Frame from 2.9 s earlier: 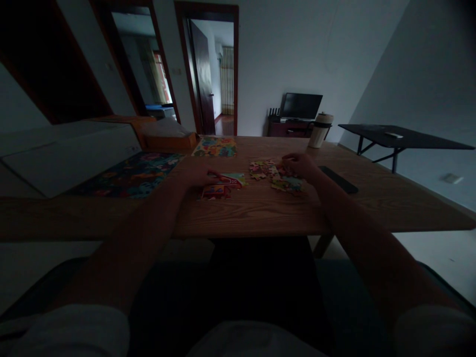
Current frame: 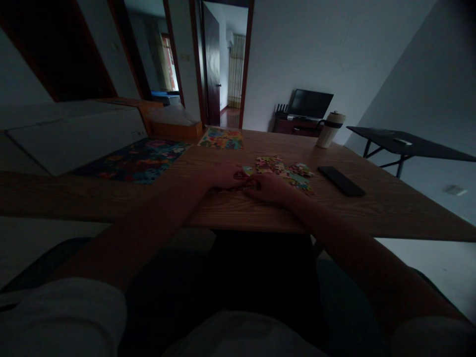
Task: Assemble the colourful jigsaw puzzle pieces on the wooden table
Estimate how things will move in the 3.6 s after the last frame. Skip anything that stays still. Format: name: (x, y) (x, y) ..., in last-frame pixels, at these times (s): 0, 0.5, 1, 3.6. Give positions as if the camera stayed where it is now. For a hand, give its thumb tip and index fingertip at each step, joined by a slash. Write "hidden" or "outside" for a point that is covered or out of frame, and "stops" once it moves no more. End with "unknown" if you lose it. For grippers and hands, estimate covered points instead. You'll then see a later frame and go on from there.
right hand: (245, 191)/(243, 184) (253, 188)/(254, 187) (254, 189)/(253, 187) (290, 173)/(290, 164)

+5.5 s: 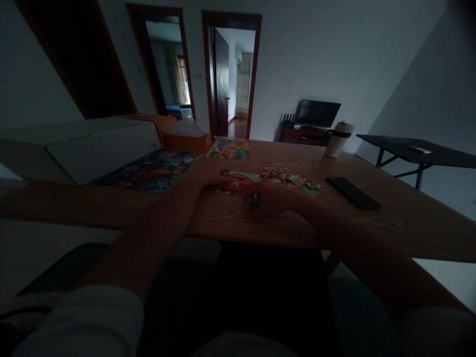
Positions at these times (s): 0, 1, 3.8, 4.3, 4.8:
multicoloured puzzle piece: hidden hidden (294, 173) (301, 169) (307, 168)
right hand: (249, 216)/(243, 205) (251, 208)/(248, 201) (293, 180)/(296, 179) (306, 170)/(306, 165) (311, 167)/(312, 162)

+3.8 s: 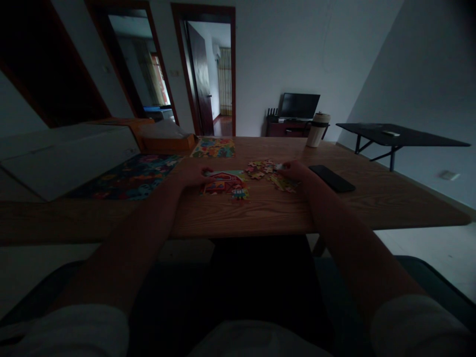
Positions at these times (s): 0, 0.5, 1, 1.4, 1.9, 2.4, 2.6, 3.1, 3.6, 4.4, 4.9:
multicoloured puzzle piece: (279, 167) (284, 161) (290, 160) (285, 170) hidden hidden hidden hidden hidden hidden hidden
right hand: (278, 173)/(281, 172) (289, 162)/(289, 157) (294, 159)/(294, 154) (281, 175)/(286, 175) (288, 168)/(292, 167) (276, 172)/(280, 170) (268, 172)/(276, 172) (275, 169)/(276, 166) (277, 163)/(277, 164) (276, 169)/(274, 168) (270, 181)/(272, 172)

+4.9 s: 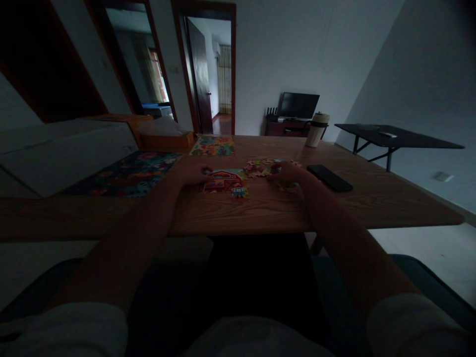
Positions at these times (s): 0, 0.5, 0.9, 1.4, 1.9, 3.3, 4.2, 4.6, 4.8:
yellow patterned puzzle piece: hidden (272, 168) (256, 178) (250, 188) (249, 192) hidden hidden hidden hidden
yellow-green puzzle piece: hidden hidden hidden hidden hidden (287, 182) (257, 181) (252, 187) (265, 198)
right hand: (269, 180)/(270, 171) (273, 171)/(272, 163) (260, 180)/(260, 176) (258, 190)/(252, 184) (257, 197)/(257, 191) (281, 173)/(281, 173) (258, 189)/(255, 178) (257, 196)/(251, 188) (271, 201)/(263, 195)

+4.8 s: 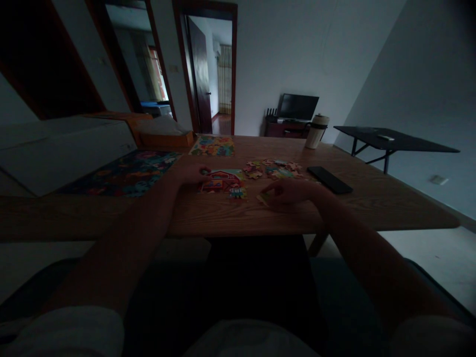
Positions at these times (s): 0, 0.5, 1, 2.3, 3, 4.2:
assembled red barn puzzle section: (222, 181) (222, 181) (222, 181) (215, 191) stops
blue and white patterned puzzle piece: (237, 193) (237, 193) (237, 193) (227, 203) stops
light blue puzzle piece: hidden hidden hidden (294, 168) (283, 164) (243, 179)
left hand: (212, 179)/(210, 173) (212, 178)/(210, 173) (212, 179)/(211, 174) (230, 189)/(229, 184) (230, 189)/(229, 179) (235, 188)/(239, 179)
right hand: (271, 202)/(263, 196) (303, 182)/(300, 180) (292, 188)/(297, 189) (301, 173)/(295, 175) (280, 170)/(283, 163) (254, 174)/(249, 172)

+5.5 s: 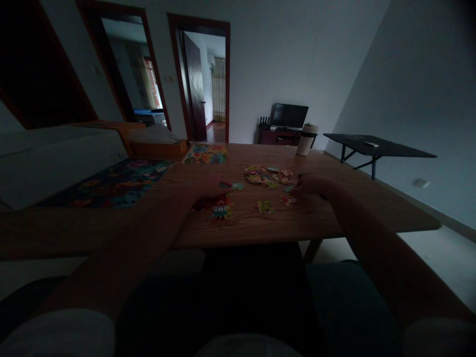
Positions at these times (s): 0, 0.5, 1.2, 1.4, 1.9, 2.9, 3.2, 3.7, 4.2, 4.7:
light blue-green puzzle piece: (290, 188) (268, 180) (246, 186) (247, 185) stops
blue puzzle piece: hidden hidden hidden hidden hidden (273, 169) (273, 169) (273, 169) (274, 171) (255, 196)
left hand: (232, 189)/(232, 188) (232, 189)/(232, 188) (244, 195)/(246, 181) (247, 199)/(248, 187) (247, 199)/(251, 190) (221, 174)/(221, 176) (220, 178)/(222, 180) (223, 180)/(223, 182) stops
right hand: (291, 192)/(296, 191) (271, 179)/(265, 172) (252, 183)/(249, 184) (252, 182)/(250, 184) (263, 170)/(261, 168) (299, 151)/(294, 152) (296, 156)/(294, 155) (272, 175)/(274, 175) (275, 176)/(276, 177) (265, 175)/(270, 180)

